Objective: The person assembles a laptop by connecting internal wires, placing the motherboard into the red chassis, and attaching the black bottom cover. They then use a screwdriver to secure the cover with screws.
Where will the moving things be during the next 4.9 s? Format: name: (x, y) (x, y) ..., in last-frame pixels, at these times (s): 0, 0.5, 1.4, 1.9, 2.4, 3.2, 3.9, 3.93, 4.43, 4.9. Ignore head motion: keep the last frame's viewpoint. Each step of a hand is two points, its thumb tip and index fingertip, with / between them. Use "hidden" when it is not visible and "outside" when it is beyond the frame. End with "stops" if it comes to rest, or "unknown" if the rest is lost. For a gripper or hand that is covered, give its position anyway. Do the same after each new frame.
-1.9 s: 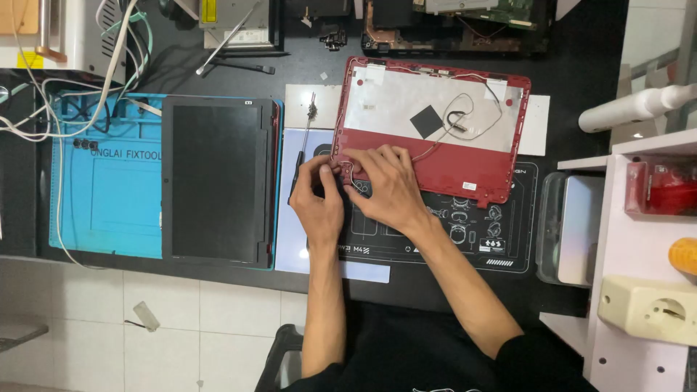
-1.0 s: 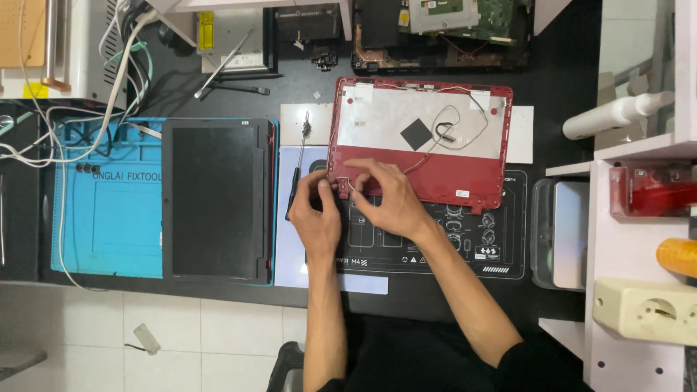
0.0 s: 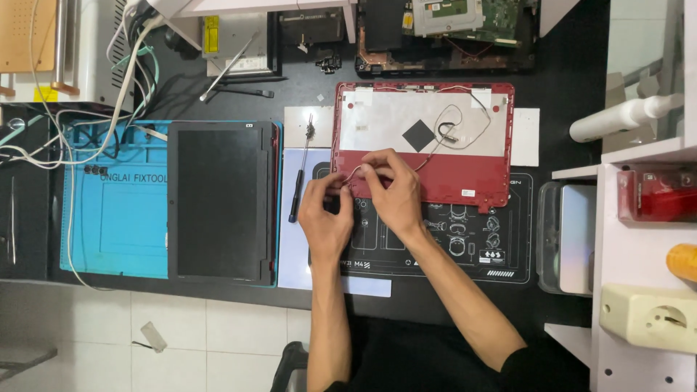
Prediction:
thin white antenna wire: (355, 172) (350, 176) (332, 205) (341, 188) (344, 178) (353, 199) (345, 194) (345, 194) (372, 194) (367, 190)
left hand: (344, 187)/(340, 174) (350, 183)/(344, 175) (324, 178)/(323, 178) (324, 183)/(325, 180) (337, 184)/(335, 182) (351, 193)/(352, 188) (356, 193)/(358, 188) (356, 195)/(359, 188) (319, 193)/(338, 165) (343, 126)/(332, 127)
right hand: (365, 167)/(366, 161) (362, 173)/(365, 165) (358, 181)/(357, 163) (347, 185)/(347, 171) (335, 168)/(350, 162) (340, 146)/(345, 138) (346, 134)/(346, 131) (346, 134)/(346, 131) (348, 138)/(350, 136) (352, 138)/(354, 137)

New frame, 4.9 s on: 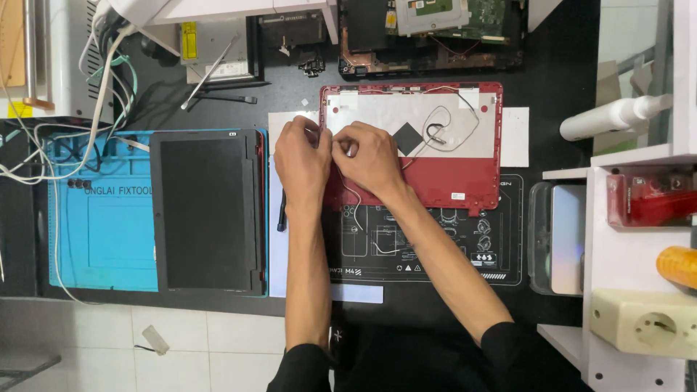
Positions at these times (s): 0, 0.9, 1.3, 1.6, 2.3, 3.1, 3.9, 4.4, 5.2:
thin white antenna wire: (354, 196) (338, 217) (313, 171) (310, 168) (286, 176) (258, 186) (260, 172) (260, 166) (265, 168)
left hand: (326, 130)/(315, 132) (313, 136)/(307, 135) (316, 124)/(309, 125) (318, 121)/(313, 119) (314, 110)/(313, 110) (311, 105)/(303, 108) (318, 93)/(312, 94) (311, 81)/(307, 83) (323, 98)/(316, 98)
right hand: (336, 143)/(338, 142) (334, 143)/(331, 123) (336, 148)/(334, 133) (340, 149)/(330, 117) (336, 148)/(329, 117) (335, 147)/(327, 111) (337, 149)/(333, 117) (336, 146)/(332, 115) (338, 152)/(331, 110)

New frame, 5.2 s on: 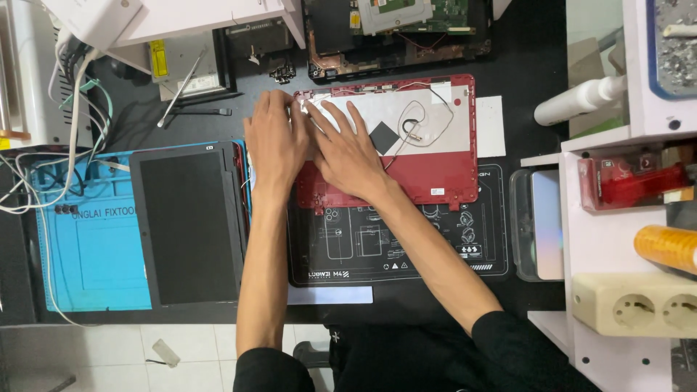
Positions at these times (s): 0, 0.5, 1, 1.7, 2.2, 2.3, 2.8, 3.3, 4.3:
thin white antenna wire: (245, 180) (248, 169) (243, 162) (247, 145) (250, 145) (250, 145) (254, 137) (263, 130) (273, 126)
left hand: (297, 105)/(290, 106) (302, 104)/(292, 108) (297, 99)/(293, 95) (326, 101)/(318, 98) (327, 100)/(326, 97) (327, 95)/(325, 95) (344, 94)/(336, 93) (359, 88)/(356, 88) (374, 83)/(372, 86)
right hand: (319, 157)/(307, 116) (321, 152)/(309, 116) (321, 150)/(313, 119) (344, 133)/(344, 104) (349, 154)/(345, 105) (351, 157)/(345, 106) (358, 165)/(351, 118) (377, 162)/(359, 134) (415, 150)/(397, 109)

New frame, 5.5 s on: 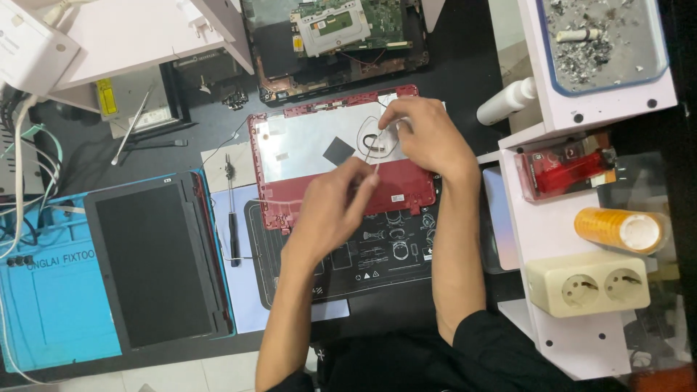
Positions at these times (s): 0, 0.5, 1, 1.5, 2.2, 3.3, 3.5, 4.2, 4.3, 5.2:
thin white antenna wire: (316, 198) (398, 220) (391, 226) (390, 227) (389, 225) (389, 223) (390, 223) (388, 217) (388, 217) (362, 214)
grey display cable with connector: (372, 146) (372, 146) (372, 146) (372, 146) (372, 146) (372, 146) (372, 146) (365, 155) (364, 156) (356, 171)
left hand: (375, 178)/(368, 179) (404, 210)/(387, 211) (338, 115)/(338, 106) (335, 114)/(337, 110) (334, 115)/(337, 110) (334, 116)/(335, 111) (326, 113)/(328, 106) (306, 110)/(311, 104) (307, 110)/(312, 105) (318, 115)/(309, 109)
right hand: (401, 127)/(385, 122) (376, 105)/(373, 97) (384, 103)/(384, 95) (389, 105)/(393, 103) (385, 97)/(377, 98) (370, 103)/(372, 103) (370, 105)/(374, 104) (358, 117)/(361, 115) (354, 122)/(356, 119) (337, 139)/(335, 132)

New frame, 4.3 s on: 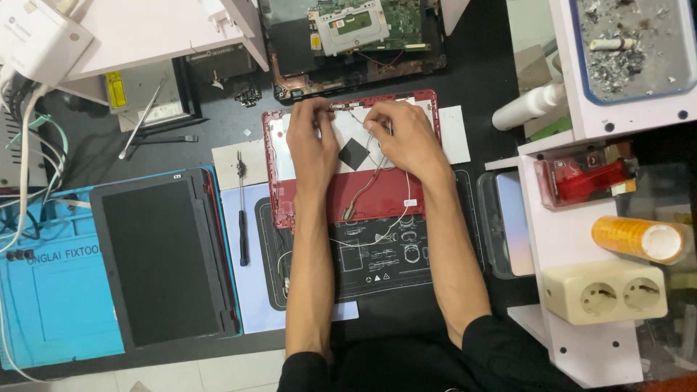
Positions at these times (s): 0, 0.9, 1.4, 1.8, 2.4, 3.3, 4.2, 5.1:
thin white antenna wire: (399, 220) (374, 216) (379, 214) (388, 217) (384, 235) (343, 248) (309, 246) (361, 200)
grey display cable with connector: (379, 158) (374, 173) (369, 160) (358, 164) (339, 161) (317, 177) (296, 185) (336, 172)
left hand: (320, 110)/(325, 105) (331, 115)/(322, 109) (316, 114)/(314, 110) (314, 117)/(314, 115) (281, 163)/(303, 145) (275, 228)/(256, 204) (255, 244)/(255, 250) (313, 144)/(309, 143)
right hand: (367, 123)/(369, 121) (351, 140)/(348, 133) (361, 125)/(357, 124) (392, 121)/(383, 109) (398, 156)/(380, 148) (342, 199)/(336, 185) (300, 193)/(301, 185) (373, 147)/(377, 138)

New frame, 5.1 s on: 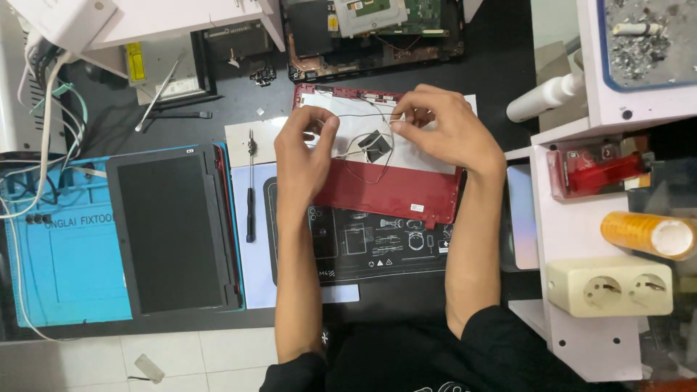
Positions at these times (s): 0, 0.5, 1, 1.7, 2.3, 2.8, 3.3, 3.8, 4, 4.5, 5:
red laptop lid cover: (378, 154) (381, 153) (380, 153) (382, 151) (381, 144) (379, 146) (379, 144) (379, 143) (378, 141) (384, 138) (384, 138)
thin white antenna wire: (378, 177) (388, 200) (383, 195) (376, 193) stops
grey display cable with connector: (354, 150) (373, 147) (387, 148) (364, 145) stops
left hand: (333, 119)/(330, 119) (367, 118)/(360, 118) (385, 132)/(383, 113) (298, 143)/(292, 127) (289, 145)/(289, 136) (290, 147)/(291, 140) (289, 146)/(289, 139) (289, 145)/(288, 136) (289, 144)/(288, 135) (308, 127)/(302, 113) (307, 65)/(294, 48)
right hand: (393, 127)/(398, 118) (415, 154)/(405, 133) (410, 154)/(409, 132) (454, 144)/(462, 112) (455, 122)/(463, 93) (460, 124)/(460, 96) (460, 123)/(462, 94) (457, 123)/(462, 93) (455, 122)/(460, 91) (459, 92)/(474, 63) (470, 39)/(486, 17)

